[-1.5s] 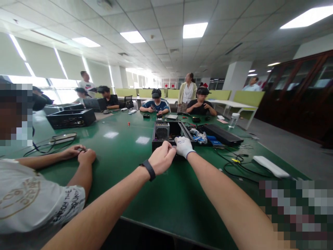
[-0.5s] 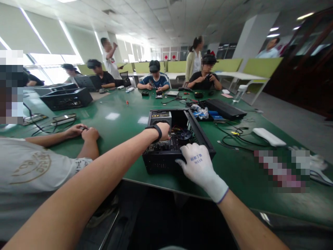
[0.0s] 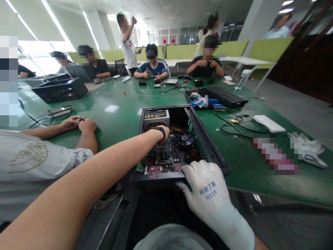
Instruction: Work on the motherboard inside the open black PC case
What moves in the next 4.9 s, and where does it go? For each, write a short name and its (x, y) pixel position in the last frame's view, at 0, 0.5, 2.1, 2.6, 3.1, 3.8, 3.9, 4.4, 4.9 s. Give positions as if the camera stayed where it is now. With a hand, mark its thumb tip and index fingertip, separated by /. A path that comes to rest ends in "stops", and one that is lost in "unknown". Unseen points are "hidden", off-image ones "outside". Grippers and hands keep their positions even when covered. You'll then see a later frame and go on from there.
open black PC case: (177, 146) (177, 146) (177, 147) (177, 147) (177, 146) (170, 129) (171, 121) (166, 103) (169, 107)
left hand: (167, 149)/(164, 140) (163, 150)/(164, 140) (167, 150)/(164, 143) (169, 147)/(164, 141) (174, 137)/(167, 136) (169, 109)/(167, 118) (165, 108)/(164, 116) (157, 110)/(157, 117) (156, 109)/(155, 108)
right hand: (181, 181)/(186, 176) (181, 181)/(185, 175) (182, 181)/(185, 174) (181, 181)/(186, 176) (179, 183)/(186, 176) (172, 144)/(180, 139) (170, 132)/(177, 127) (168, 109)/(172, 104) (168, 117)/(173, 112)

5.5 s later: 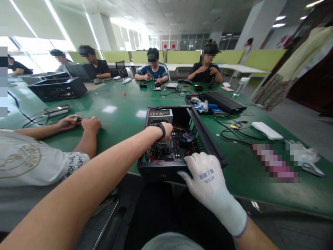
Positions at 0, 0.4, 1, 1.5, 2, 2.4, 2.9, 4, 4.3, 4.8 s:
open black PC case: (178, 143) (182, 152) stops
left hand: (170, 140)/(168, 137) (168, 155)/(166, 146) (163, 155)/(165, 144) (164, 154)/(164, 144) (162, 153)/(164, 144) (162, 154)/(164, 145) (163, 154)/(165, 145) (164, 155)/(165, 145) (164, 156)/(166, 146) (162, 153)/(164, 145)
right hand: (182, 170)/(187, 165) (187, 188)/(192, 182) stops

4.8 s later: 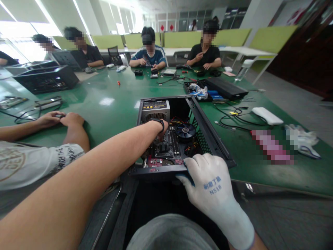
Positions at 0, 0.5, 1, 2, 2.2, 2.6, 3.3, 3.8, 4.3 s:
open black PC case: (178, 139) (179, 139) (172, 121) (168, 101) (170, 111) (175, 134) (176, 138) stops
left hand: (159, 142)/(161, 134) (166, 141)/(163, 134) (170, 100)/(165, 107) (154, 93)/(154, 88) (163, 103)/(161, 95) (162, 131)/(163, 124) (157, 142)/(161, 134) (157, 143)/(160, 133) (160, 143)/(160, 134)
right hand: (182, 173)/(187, 166) (181, 173)/(186, 166) (175, 140)/(182, 134) (166, 110)/(172, 104) (170, 125)/(176, 119) (178, 162)/(183, 155) (180, 173)/(184, 165) stops

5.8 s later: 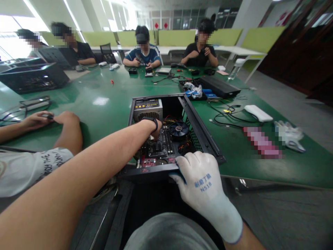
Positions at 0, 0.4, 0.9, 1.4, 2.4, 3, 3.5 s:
open black PC case: (171, 138) (172, 138) (168, 118) (160, 94) (170, 126) (173, 139) (172, 138)
left hand: (156, 142)/(155, 135) (163, 137)/(159, 132) (165, 91)/(160, 99) (147, 87)/(145, 94) (159, 123)/(157, 115) (154, 142)/(156, 132) (153, 145)/(156, 133)
right hand: (175, 173)/(179, 165) (176, 172)/(180, 165) (169, 132)/(175, 126) (163, 99)/(166, 93) (173, 148)/(178, 141) (179, 174)/(182, 165) (179, 174)/(182, 166)

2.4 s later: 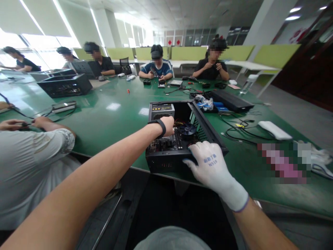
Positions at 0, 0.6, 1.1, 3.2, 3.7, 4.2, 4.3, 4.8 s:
open black PC case: (182, 137) (184, 149) (184, 149) hidden hidden (184, 149) stops
left hand: (173, 134)/(171, 125) (165, 151)/(167, 141) (164, 153)/(167, 142) (166, 153)/(167, 143) (164, 152)/(167, 143) stops
right hand: (186, 159)/(191, 152) (192, 186)/(195, 177) (193, 186)/(196, 178) unknown

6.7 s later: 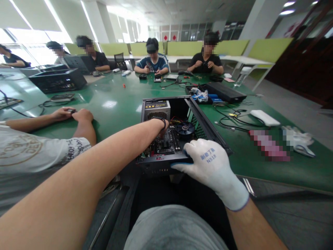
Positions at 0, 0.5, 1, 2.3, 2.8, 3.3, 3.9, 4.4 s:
right hand: (174, 164)/(190, 155) (174, 164)/(190, 156) (174, 164)/(191, 157) (174, 164)/(191, 157) (174, 164)/(191, 157) (174, 164)/(191, 157) (175, 164)/(191, 158) (181, 165)/(191, 158)

